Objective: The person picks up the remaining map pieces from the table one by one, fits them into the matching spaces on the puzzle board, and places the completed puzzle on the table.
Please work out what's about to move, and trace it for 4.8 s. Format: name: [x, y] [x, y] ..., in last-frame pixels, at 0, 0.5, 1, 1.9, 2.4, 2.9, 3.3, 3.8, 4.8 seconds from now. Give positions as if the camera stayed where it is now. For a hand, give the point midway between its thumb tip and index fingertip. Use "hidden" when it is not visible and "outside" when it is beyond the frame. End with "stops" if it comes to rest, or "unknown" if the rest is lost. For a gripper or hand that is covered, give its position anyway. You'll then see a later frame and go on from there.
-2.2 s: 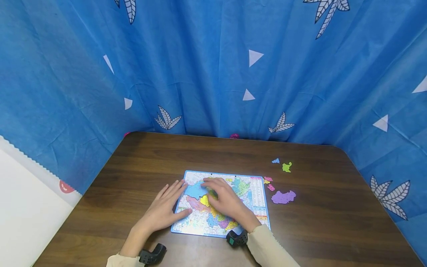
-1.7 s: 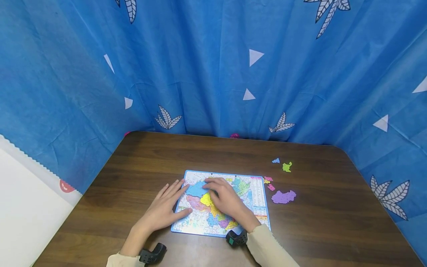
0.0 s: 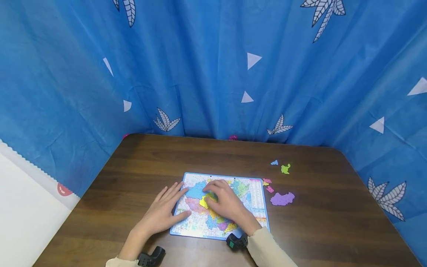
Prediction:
right hand: [203, 197] [203, 198] [219, 198] [255, 199] [270, 198] [272, 200] [282, 197] [286, 197] [278, 197]

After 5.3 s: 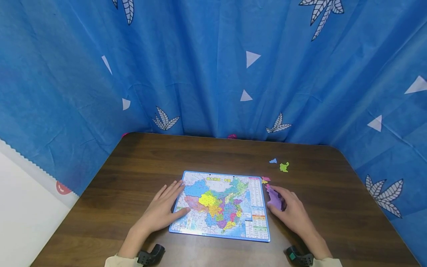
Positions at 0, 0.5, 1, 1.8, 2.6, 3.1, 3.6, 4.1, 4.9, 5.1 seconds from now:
large purple map piece: [274, 199] [280, 207] [274, 215] [264, 207] [260, 199] [251, 195] [239, 194] [227, 196] [208, 197] [205, 198]
right hand: [270, 199] [274, 198] [276, 195] [266, 207] [262, 205] [253, 201] [240, 200] [226, 201] [206, 203] [202, 205]

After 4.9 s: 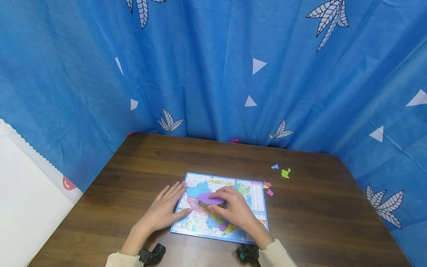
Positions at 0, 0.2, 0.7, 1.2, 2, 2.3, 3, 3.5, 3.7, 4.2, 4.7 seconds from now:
large purple map piece: [210, 199] [207, 200] [202, 203] [199, 205] stops
right hand: [208, 205] [204, 206] [199, 210] [197, 211] [195, 211] [195, 212] [196, 212] [199, 212] stops

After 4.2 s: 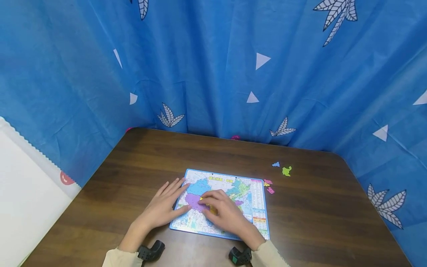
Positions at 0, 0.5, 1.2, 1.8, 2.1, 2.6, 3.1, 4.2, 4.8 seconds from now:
right hand: [199, 209] [199, 209] [206, 205] [223, 196] [230, 193] [236, 191] [237, 191] [229, 201] [230, 198]

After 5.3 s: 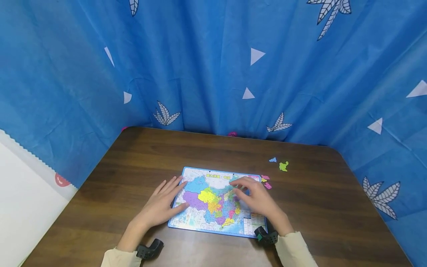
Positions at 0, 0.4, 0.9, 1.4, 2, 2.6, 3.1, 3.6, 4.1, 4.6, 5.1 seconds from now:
right hand: [232, 191] [240, 185] [251, 181] [261, 178] [263, 179] [263, 182] stops

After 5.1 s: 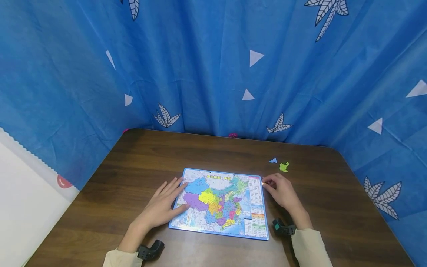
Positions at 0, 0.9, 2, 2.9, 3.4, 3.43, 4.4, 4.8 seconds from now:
small yellow map piece: [264, 183] [264, 182] [263, 179] [253, 181] [245, 186] [245, 187] [238, 188] [233, 191]
right hand: [264, 186] [267, 184] [262, 181] [252, 184] [244, 189] [244, 189] [239, 191] [233, 194]

